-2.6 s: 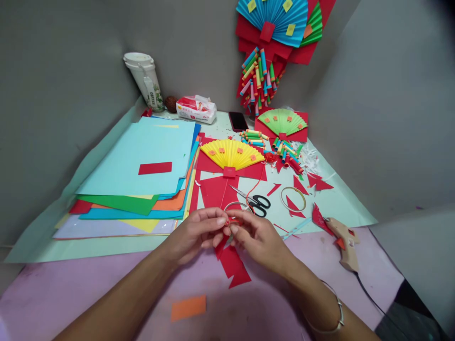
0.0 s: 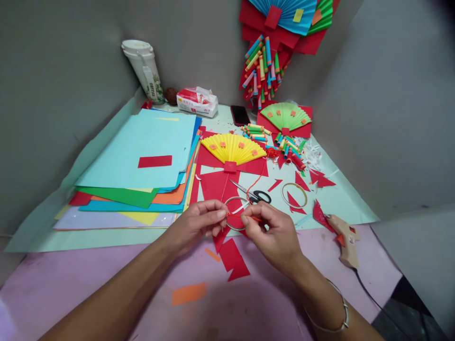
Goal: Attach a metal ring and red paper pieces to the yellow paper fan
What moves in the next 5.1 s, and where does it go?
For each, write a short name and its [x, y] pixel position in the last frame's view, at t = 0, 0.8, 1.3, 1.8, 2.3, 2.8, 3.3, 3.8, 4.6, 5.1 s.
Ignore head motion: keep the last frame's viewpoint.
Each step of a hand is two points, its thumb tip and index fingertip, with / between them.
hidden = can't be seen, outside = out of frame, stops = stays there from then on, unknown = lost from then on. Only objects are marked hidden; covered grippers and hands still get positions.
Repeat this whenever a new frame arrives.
small red string tassel: [233, 215] [233, 218] [234, 219] [234, 220] [234, 220] [233, 219] [231, 217] [231, 219] [222, 210] [201, 198]
black-handled scissors: [252, 196] [252, 196] [252, 196] [252, 196] [252, 196] [252, 196] [252, 196] [252, 196] [253, 197] [267, 210]
left hand: [229, 213]/[227, 217] [229, 214]/[228, 217] [231, 215]/[230, 219] [231, 214]/[230, 219] [231, 215]/[230, 220] [230, 213]/[226, 223] [227, 211]/[228, 218] [228, 214]/[229, 220] [218, 206]/[225, 211] [195, 192]/[197, 194]
right hand: [247, 218]/[243, 223] [237, 225]/[234, 217] [242, 219]/[237, 220] [241, 219]/[235, 220] [240, 220]/[235, 219] [228, 236]/[229, 208] [242, 224]/[235, 205] [239, 226]/[234, 205] [261, 204]/[255, 199] [279, 216]/[268, 212]

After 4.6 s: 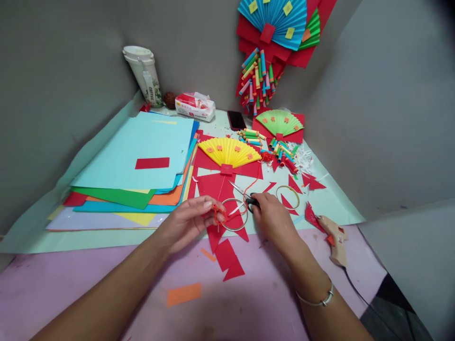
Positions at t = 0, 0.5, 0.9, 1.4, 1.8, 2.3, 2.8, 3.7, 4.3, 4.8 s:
small red string tassel: [218, 209] [199, 198] [205, 200] [212, 209] [215, 209] [216, 211] [216, 212] [217, 213] [220, 217] [223, 218]
black-handled scissors: [248, 199] [261, 211] [283, 226] [265, 202] [263, 207] [264, 212] [262, 202] [260, 208] [258, 215] [259, 214]
left hand: [214, 206]/[221, 210] [193, 192]/[195, 194] [199, 195]/[204, 196] [207, 201]/[215, 207] [210, 203]/[217, 208] [210, 204]/[216, 210] [211, 205]/[218, 211] [214, 208]/[219, 212] [217, 208]/[222, 214] [218, 210]/[223, 215]
right hand: [256, 206]/[251, 201] [273, 217]/[263, 213] [303, 227]/[282, 222] [268, 211]/[273, 208] [268, 207]/[271, 209] [272, 206]/[279, 212] [269, 211]/[270, 203] [265, 204]/[256, 207] [253, 216]/[250, 210] [253, 216]/[249, 211]

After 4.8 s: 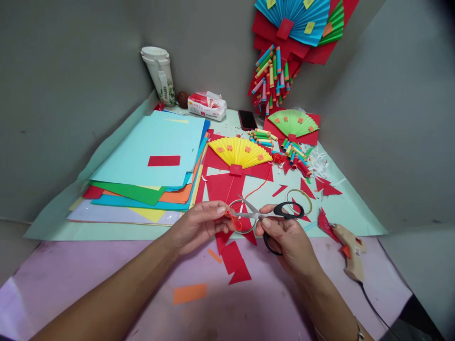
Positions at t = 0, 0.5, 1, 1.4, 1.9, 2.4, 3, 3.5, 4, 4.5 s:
small red string tassel: [232, 219] [234, 220] [236, 225] [236, 225] [235, 223] [235, 223] [236, 224] [238, 225] [237, 227] [231, 220]
black-handled scissors: [269, 218] [271, 220] [273, 223] [276, 222] [274, 220] [274, 220] [272, 221] [271, 224] [271, 225] [279, 218]
left hand: [227, 210]/[232, 216] [231, 213]/[231, 220] [235, 219]/[233, 224] [232, 217]/[234, 224] [231, 216]/[236, 222] [235, 215]/[235, 221] [240, 223]/[235, 222] [240, 224]/[237, 225] [239, 226]/[237, 228] [232, 215]/[232, 219]
right hand: [264, 219]/[259, 214] [264, 221]/[262, 216] [262, 226]/[260, 219] [270, 222]/[267, 218] [267, 221]/[264, 216] [267, 222]/[263, 217] [264, 222]/[261, 217] [261, 226]/[258, 221] [263, 227]/[259, 221] [272, 221]/[268, 216]

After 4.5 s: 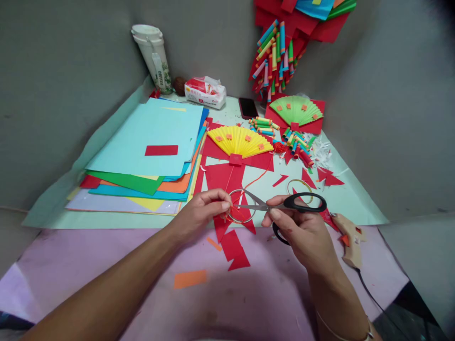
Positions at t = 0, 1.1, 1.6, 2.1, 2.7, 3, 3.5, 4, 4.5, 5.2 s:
small red string tassel: [229, 209] [228, 199] [228, 199] [227, 199] [230, 204] [235, 210] [230, 203] stops
black-handled scissors: [277, 207] [265, 223] [257, 222] [257, 220] [267, 213] [268, 213] [271, 219] [265, 219] [268, 213] [268, 224]
left hand: [230, 205]/[229, 208] [225, 198]/[225, 198] [225, 197]/[226, 197] [225, 196]/[228, 198] [230, 202]/[233, 205] [235, 211]/[236, 209] [227, 201]/[226, 204] [226, 199]/[227, 203] [229, 204]/[233, 206] [226, 201]/[228, 202]
right hand: [270, 210]/[267, 205] [254, 223]/[251, 213] [251, 225]/[246, 216] [250, 222]/[245, 215] [258, 217]/[253, 211] [259, 215]/[254, 209] [262, 223]/[257, 215] [256, 223]/[252, 214] [259, 216]/[255, 211] [261, 227]/[255, 220]

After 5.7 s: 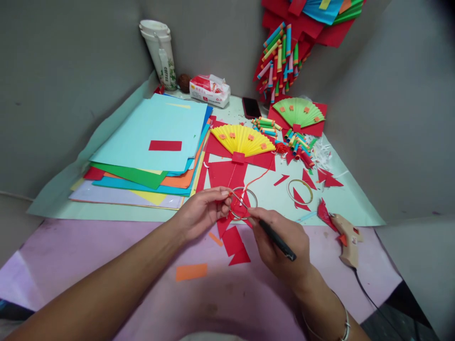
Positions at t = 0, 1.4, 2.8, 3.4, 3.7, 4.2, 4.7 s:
small red string tassel: [232, 197] [237, 208] [237, 206] stops
black-handled scissors: [260, 222] [272, 211] [274, 209] [279, 210] [278, 209] [273, 211] [277, 209]
left hand: [229, 196]/[231, 194] [239, 210]/[242, 208] [236, 206]/[238, 206] [235, 204]/[236, 205] [235, 204]/[237, 206] [237, 207]/[239, 206] [236, 202]/[237, 203]
right hand: [257, 225]/[247, 214] [264, 213]/[259, 208] [265, 212]/[261, 206] [270, 212]/[266, 206] [269, 212]/[265, 207] [264, 213]/[260, 207] [267, 211]/[264, 205]

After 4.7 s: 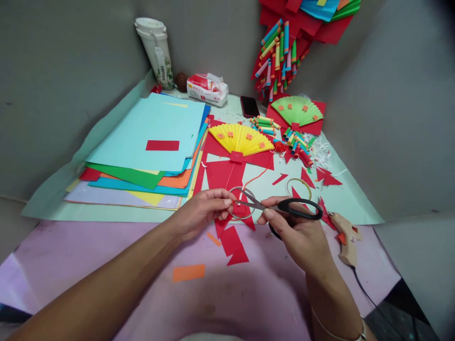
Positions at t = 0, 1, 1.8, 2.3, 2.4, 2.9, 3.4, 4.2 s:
black-handled scissors: [275, 208] [270, 211] [278, 208] [278, 203] [277, 203] [279, 206] [278, 206] [296, 173]
left hand: [233, 202]/[234, 203] [237, 207]/[238, 207] [230, 196]/[238, 201] [237, 209]/[241, 198] [237, 210]/[241, 199] [234, 200]/[234, 200] [232, 200]/[233, 201] [229, 198]/[227, 193]
right hand: [265, 211]/[261, 205] [261, 213]/[257, 208] [269, 210]/[265, 204] [274, 201]/[271, 198] [273, 203]/[271, 198] [270, 206]/[267, 201] [268, 208]/[264, 204] [297, 183]/[286, 172]

